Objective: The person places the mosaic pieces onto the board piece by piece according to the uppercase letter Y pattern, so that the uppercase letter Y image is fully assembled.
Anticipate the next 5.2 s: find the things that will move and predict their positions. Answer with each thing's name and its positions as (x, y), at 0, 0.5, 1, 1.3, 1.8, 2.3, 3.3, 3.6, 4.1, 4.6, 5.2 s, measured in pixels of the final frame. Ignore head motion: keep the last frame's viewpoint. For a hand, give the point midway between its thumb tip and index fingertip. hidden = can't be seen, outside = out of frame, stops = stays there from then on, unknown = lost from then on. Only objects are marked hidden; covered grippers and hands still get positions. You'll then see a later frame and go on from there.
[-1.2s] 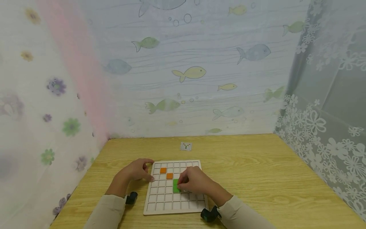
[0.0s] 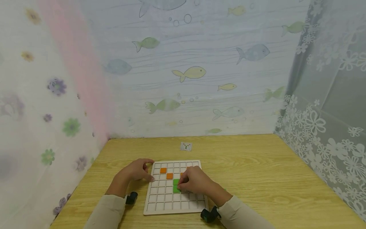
green square mosaic tile: hidden hidden (222, 190) (222, 190) (222, 190) (222, 187) (216, 181) (215, 179) (204, 172) (190, 173) (179, 178)
right hand: (176, 188) (176, 186) (188, 180) (197, 179) (214, 178) (220, 184) (215, 182) (214, 179) (200, 173) (188, 173) (180, 178)

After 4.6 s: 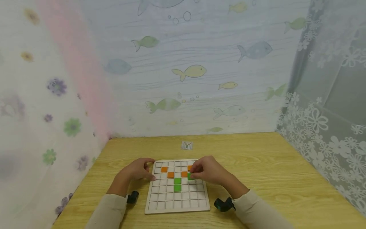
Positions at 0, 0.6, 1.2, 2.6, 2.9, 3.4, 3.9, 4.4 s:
green square mosaic tile: (190, 176) (180, 182) (178, 189) (177, 191) (178, 191) (178, 191) (178, 195) (178, 196)
right hand: (188, 176) (181, 182) (176, 188) (176, 189) (176, 189) (176, 188) (177, 193) (177, 194)

